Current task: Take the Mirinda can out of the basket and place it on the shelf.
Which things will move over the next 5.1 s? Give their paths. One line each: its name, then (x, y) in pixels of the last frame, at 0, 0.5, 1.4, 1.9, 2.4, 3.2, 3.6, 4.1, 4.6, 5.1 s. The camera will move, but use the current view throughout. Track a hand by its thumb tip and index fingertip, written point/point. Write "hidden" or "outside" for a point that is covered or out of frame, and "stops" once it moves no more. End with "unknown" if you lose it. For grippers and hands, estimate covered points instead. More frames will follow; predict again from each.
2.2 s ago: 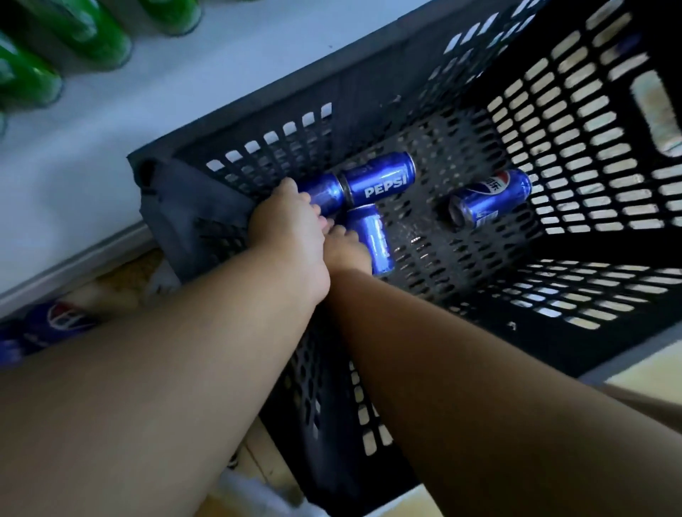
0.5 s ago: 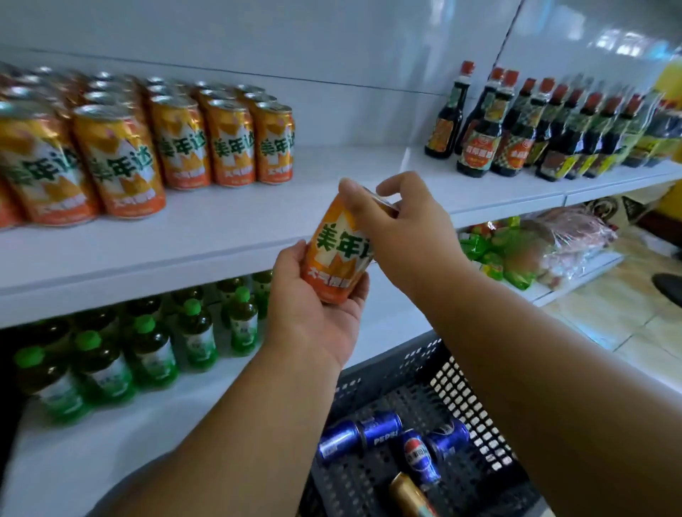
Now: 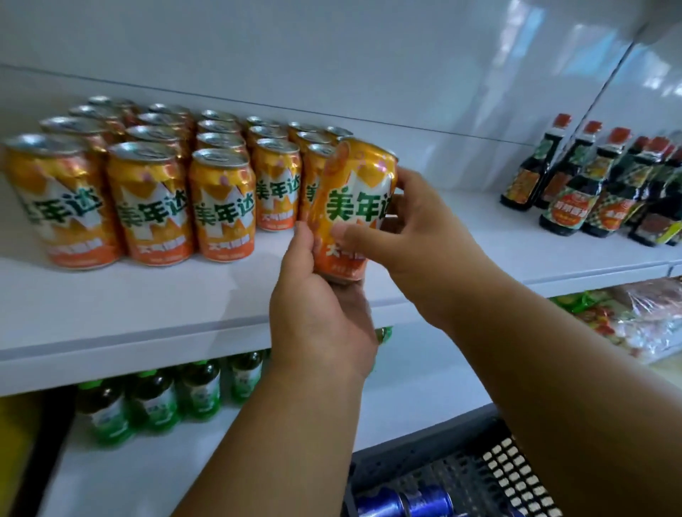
orange Mirinda can: (352, 209) (289, 205) (286, 201) stops
orange Mirinda can: outside outside outside outside outside outside outside (572, 509) (565, 402) (379, 204)
left hand: (308, 224)/(335, 210) (227, 231)/(245, 223) unknown
right hand: (332, 232)/(360, 179) (274, 229)/(299, 178) (267, 226)/(316, 191) (501, 402)/(556, 380) outside/(556, 513) outside (476, 498)/(453, 502) (565, 430)/(518, 439) (515, 367)/(503, 340) (351, 216)/(375, 186)

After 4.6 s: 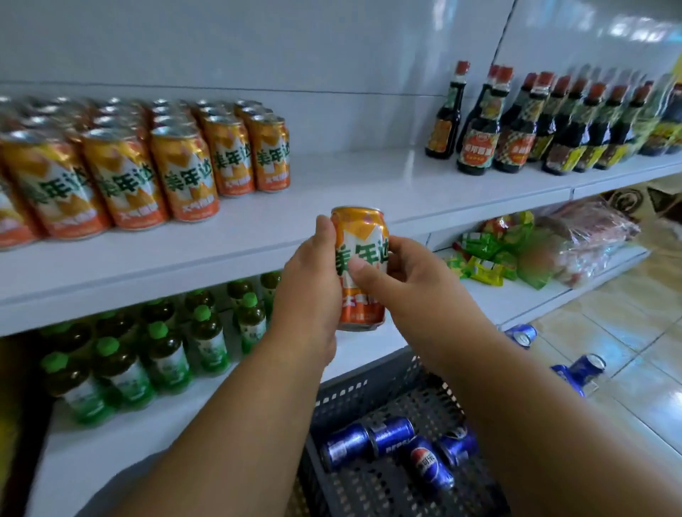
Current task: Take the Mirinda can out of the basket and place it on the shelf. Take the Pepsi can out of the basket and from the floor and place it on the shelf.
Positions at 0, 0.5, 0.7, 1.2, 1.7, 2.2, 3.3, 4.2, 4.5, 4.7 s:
orange Mirinda can: (360, 267) (247, 159) (241, 157) (229, 157) (236, 162) (233, 167) stops
blue Pepsi can: (458, 446) (458, 446) (458, 446) (458, 446) (458, 446) (458, 446) (458, 446) (437, 417) (424, 370) (414, 326)
left hand: (325, 210)/(360, 235) (214, 162)/(213, 137) (214, 169)/(208, 142) (217, 172)/(214, 153) (215, 172)/(217, 158) (248, 176)/(262, 157) (419, 407)/(426, 405) (429, 398)/(429, 398) (421, 357)/(419, 361) (410, 313)/(409, 316)
right hand: (349, 259)/(355, 245) (230, 168)/(253, 140) (229, 173)/(245, 145) (218, 178)/(229, 148) (215, 176)/(236, 145) (299, 182)/(318, 141) (431, 411)/(442, 400) (436, 408)/(433, 417) (431, 366)/(418, 369) (421, 318)/(412, 322)

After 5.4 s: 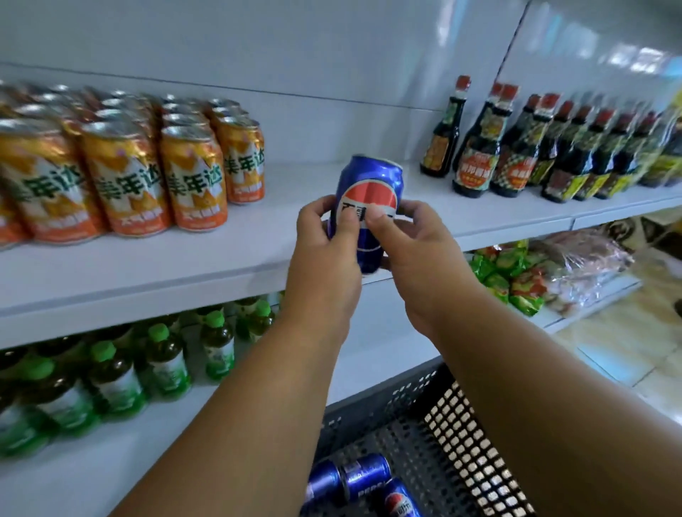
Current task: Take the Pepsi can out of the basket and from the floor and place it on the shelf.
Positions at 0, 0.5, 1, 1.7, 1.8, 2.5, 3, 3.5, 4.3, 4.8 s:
blue Pepsi can: (365, 211) (354, 172) (323, 142) (305, 132) stops
blue Pepsi can: (400, 501) (400, 501) (400, 501) (400, 501) (400, 501) (400, 501) (400, 501) (400, 501) (400, 488) (432, 426)
left hand: (346, 198)/(341, 188) (354, 184)/(337, 157) (327, 157)/(309, 139) (307, 147)/(293, 135) (307, 147)/(293, 135) (334, 139)/(325, 114) (443, 374)/(448, 354) (401, 443)/(405, 430) (379, 470)/(380, 462) (413, 393)/(413, 413)
right hand: (369, 206)/(378, 199) (350, 174)/(358, 162) (315, 147)/(323, 138) (307, 147)/(315, 136) (307, 146)/(315, 138) (354, 134)/(367, 122) (472, 379)/(497, 359) (426, 448)/(430, 427) (392, 493)/(403, 481) (424, 411)/(416, 416)

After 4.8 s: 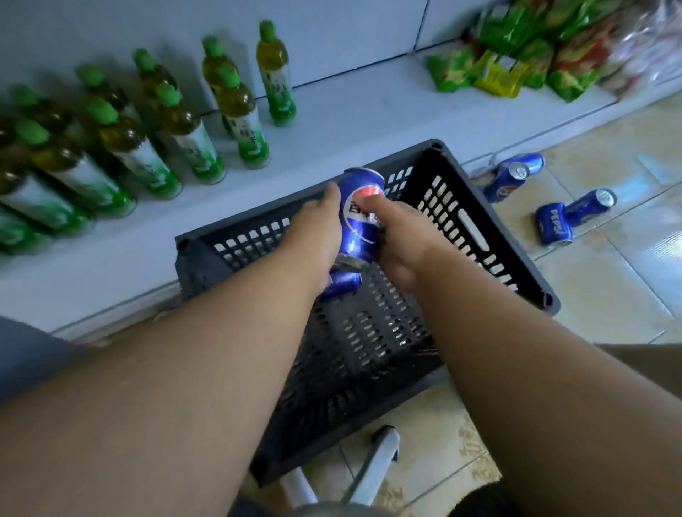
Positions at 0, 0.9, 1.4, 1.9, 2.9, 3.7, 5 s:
blue Pepsi can: (359, 217) hidden outside outside outside outside outside
blue Pepsi can: (341, 284) (341, 284) (341, 284) (341, 284) (341, 284) (341, 284) (352, 309)

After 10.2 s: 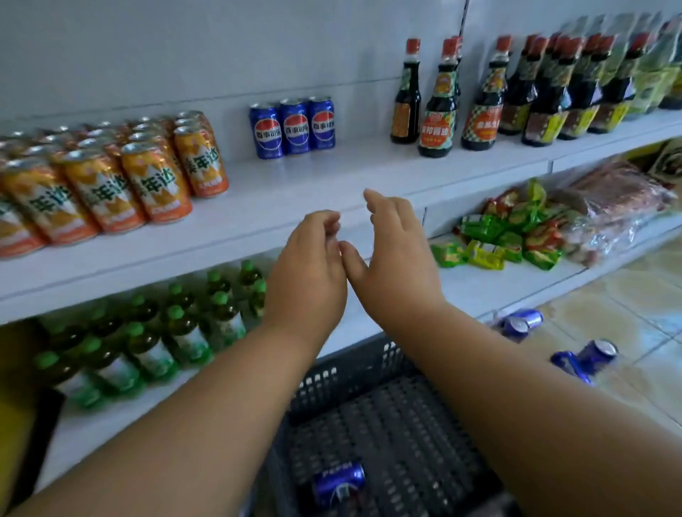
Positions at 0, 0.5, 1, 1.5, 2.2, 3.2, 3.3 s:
blue Pepsi can: (338, 483) (338, 483) (338, 483) (353, 484) (373, 357) (347, 154) (348, 148)
left hand: (333, 234)/(337, 211) (343, 391)/(346, 380) (348, 457)/(341, 437) (346, 498)/(333, 477) (367, 348)/(384, 352) (338, 129)/(343, 142) (341, 130)/(343, 136)
right hand: (347, 241)/(368, 188) (352, 395)/(364, 356) (359, 433)/(364, 404) (356, 457)/(364, 427) (384, 339)/(375, 345) (333, 161)/(347, 144) (337, 156)/(353, 142)

